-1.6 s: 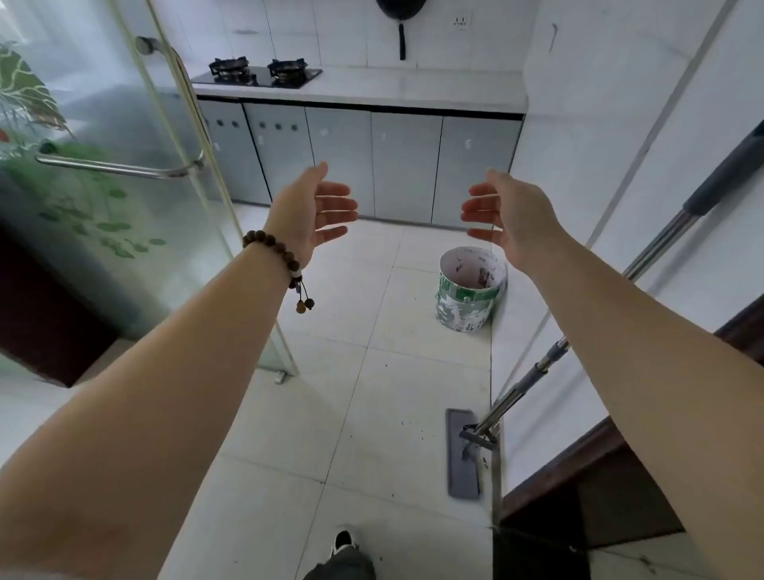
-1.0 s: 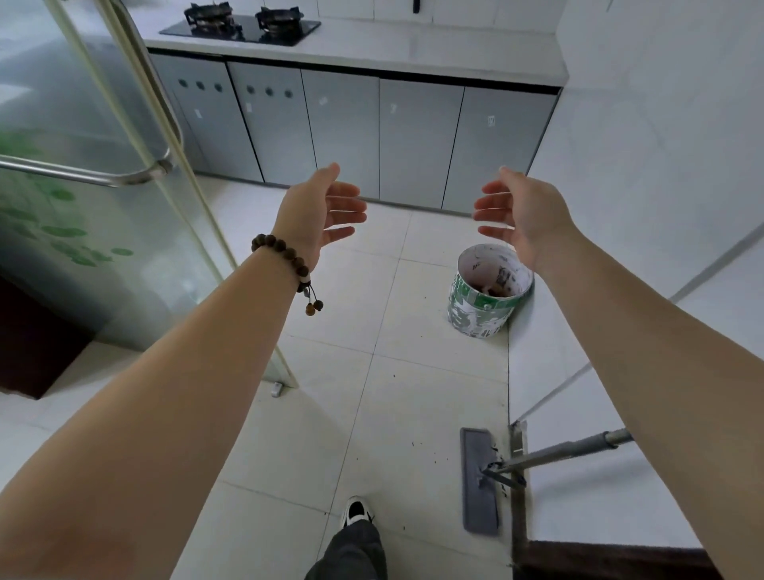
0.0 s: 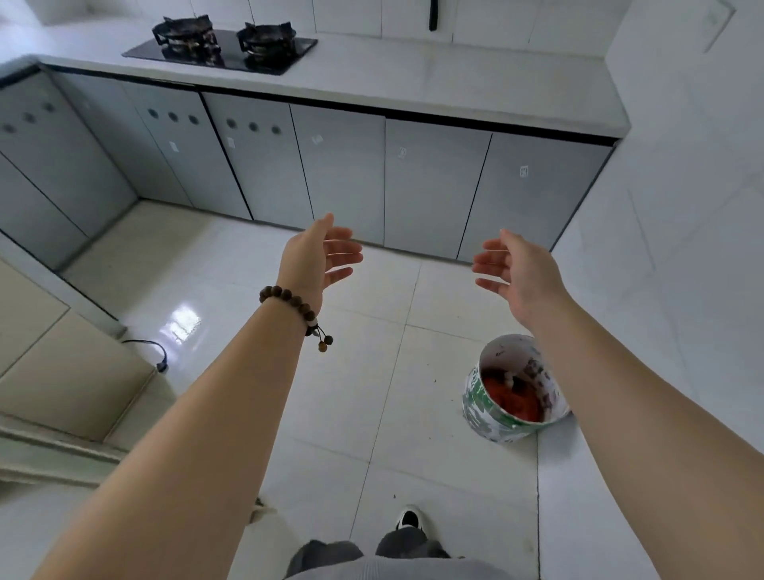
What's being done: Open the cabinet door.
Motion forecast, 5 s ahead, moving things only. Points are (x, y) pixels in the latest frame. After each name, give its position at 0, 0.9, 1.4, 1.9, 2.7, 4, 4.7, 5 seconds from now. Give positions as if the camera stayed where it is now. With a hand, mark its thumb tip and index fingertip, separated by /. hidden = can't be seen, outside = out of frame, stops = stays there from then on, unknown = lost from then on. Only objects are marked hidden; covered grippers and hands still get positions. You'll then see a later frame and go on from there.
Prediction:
grey cabinet door with black trim: (430, 191) (430, 191) (430, 191) (430, 191) (430, 191) (443, 182) (452, 181) (454, 181)
left hand: (330, 221)/(353, 238) (293, 90)/(307, 104) (323, 78)/(334, 90) (350, 48)/(358, 59) (348, 58)/(355, 67) (374, 110)/(385, 114) (377, 126)/(387, 133) (390, 141)/(402, 150)
right hand: (500, 233)/(482, 248) (410, 100)/(400, 109) (414, 85)/(404, 91) (428, 53)/(422, 53) (401, 68)/(397, 67) (394, 119)/(394, 117) (396, 135)/(396, 137) (411, 149)/(408, 146)

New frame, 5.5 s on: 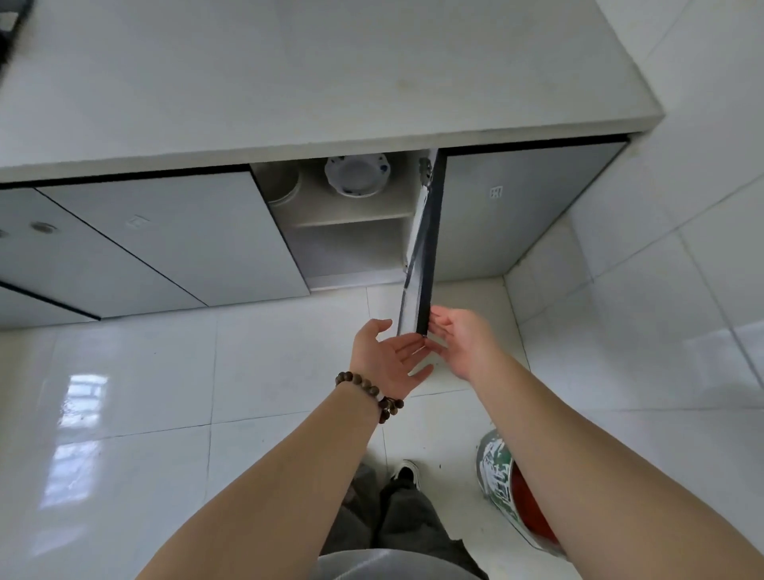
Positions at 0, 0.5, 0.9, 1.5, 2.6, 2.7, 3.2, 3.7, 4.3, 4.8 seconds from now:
grey cabinet door with black trim: (421, 249) (447, 261) (449, 276) stops
grey cabinet door with black trim: (191, 242) (191, 242) (191, 242) (191, 242) (191, 242) (191, 242) (205, 244) (189, 259) (169, 273) (121, 298)
left hand: (394, 326)/(425, 339) (465, 319)/(489, 341) (444, 303)/(470, 316) (292, 283)/(311, 280) (189, 184)/(193, 179) (198, 179)/(202, 175) (212, 181)/(209, 171) (201, 231)/(196, 221) (120, 297)/(129, 280) outside
right hand: (436, 324)/(419, 310) (498, 326)/(485, 322) (523, 328)/(516, 312) (378, 275)/(365, 264) (228, 178)/(234, 174) (230, 172)/(235, 167) (232, 176)/(225, 167) (219, 199)/(210, 202) (157, 272)/(141, 283) (21, 345)/(11, 352)

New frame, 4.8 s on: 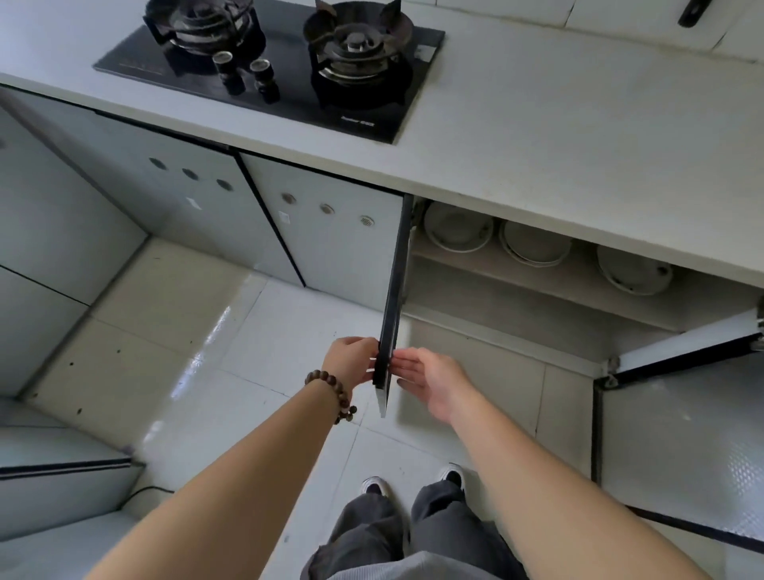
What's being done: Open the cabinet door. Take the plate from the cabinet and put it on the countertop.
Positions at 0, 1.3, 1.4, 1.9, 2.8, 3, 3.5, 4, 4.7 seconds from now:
grey cabinet door with black trim: (392, 305) (364, 301) stops
left hand: (373, 349)/(385, 351) (427, 292)/(433, 285) (460, 292)/(469, 286) (616, 284)/(628, 280) (678, 287)/(682, 284) (654, 291)/(660, 289) (607, 297)/(614, 297) (607, 276)/(606, 279) (615, 277)/(617, 271)
right hand: (404, 355)/(389, 356) (569, 319)/(551, 316) (614, 330)/(595, 327) (762, 328)/(743, 324) outside (760, 324)/(752, 321) (671, 322)/(664, 319) (654, 288)/(646, 291) (644, 286)/(650, 279)

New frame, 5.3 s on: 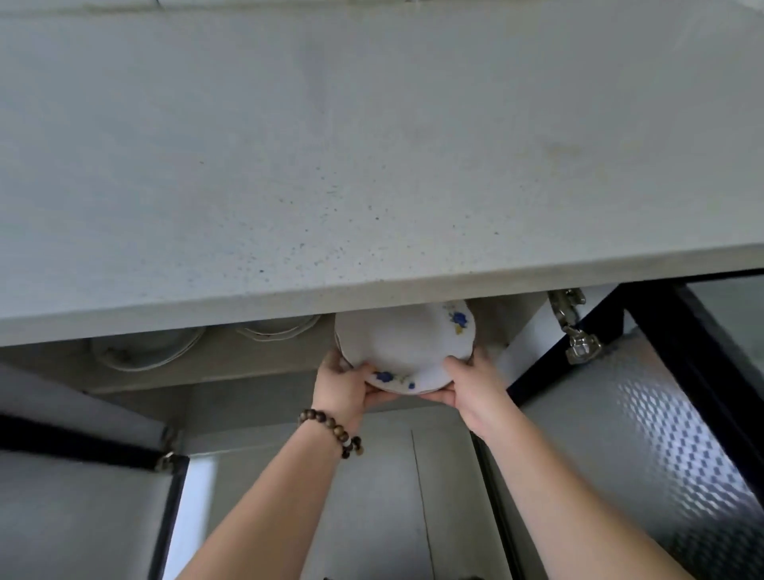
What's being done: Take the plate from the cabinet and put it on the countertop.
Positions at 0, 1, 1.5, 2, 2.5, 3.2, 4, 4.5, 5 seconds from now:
white plates with blue flowers: (405, 342) outside hidden hidden hidden hidden hidden hidden hidden
left hand: (372, 363)/(361, 343) outside unknown
right hand: (436, 360)/(443, 341) outside/(459, 555) unknown

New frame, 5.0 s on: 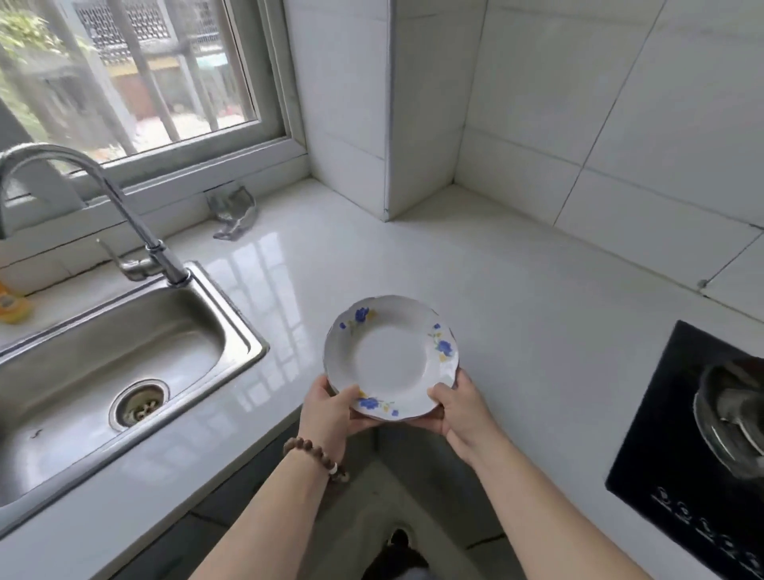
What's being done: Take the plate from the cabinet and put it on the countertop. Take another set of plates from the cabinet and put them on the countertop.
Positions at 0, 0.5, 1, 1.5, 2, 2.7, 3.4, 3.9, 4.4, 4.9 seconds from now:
white plates with blue flowers: (390, 358) (439, 287) (441, 243) (442, 230) (445, 228) (443, 229) (443, 229) (443, 229) hidden hidden
left hand: (360, 388)/(353, 374) (408, 306)/(404, 296) (413, 255)/(413, 250) (417, 238)/(416, 237) (418, 234)/(418, 232) (410, 223)/(410, 235) (522, 268)/(523, 272) (688, 390)/(691, 401) outside unknown
right hand: (426, 389)/(428, 358) (464, 319)/(468, 299) (456, 269)/(463, 260) (451, 253)/(459, 247) (451, 251)/(460, 246) (464, 244)/(461, 256) (612, 327)/(592, 328) outside outside unknown

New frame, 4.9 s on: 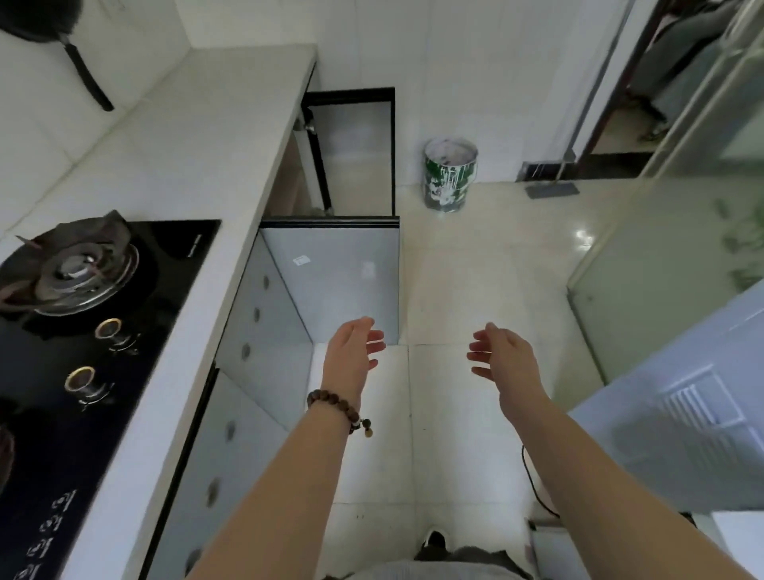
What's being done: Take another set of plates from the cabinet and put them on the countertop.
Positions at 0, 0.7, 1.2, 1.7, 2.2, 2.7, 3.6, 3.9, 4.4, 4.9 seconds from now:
left hand: (367, 321)/(377, 324) (451, 226)/(457, 230) (466, 144)/(471, 149) (476, 119)/(480, 122) (428, 120)/(431, 123) (364, 114)/(369, 117) (311, 134)/(314, 134) (304, 164)/(305, 165) (277, 223)/(276, 230) (262, 226)/(261, 224)
right hand: (489, 327)/(472, 339) (546, 250)/(533, 256) (560, 169)/(549, 175) (552, 119)/(545, 123) (486, 108)/(482, 113) (412, 94)/(409, 97) (317, 110)/(321, 111) (310, 145)/(313, 148) (279, 203)/(280, 208) (262, 213)/(258, 217)

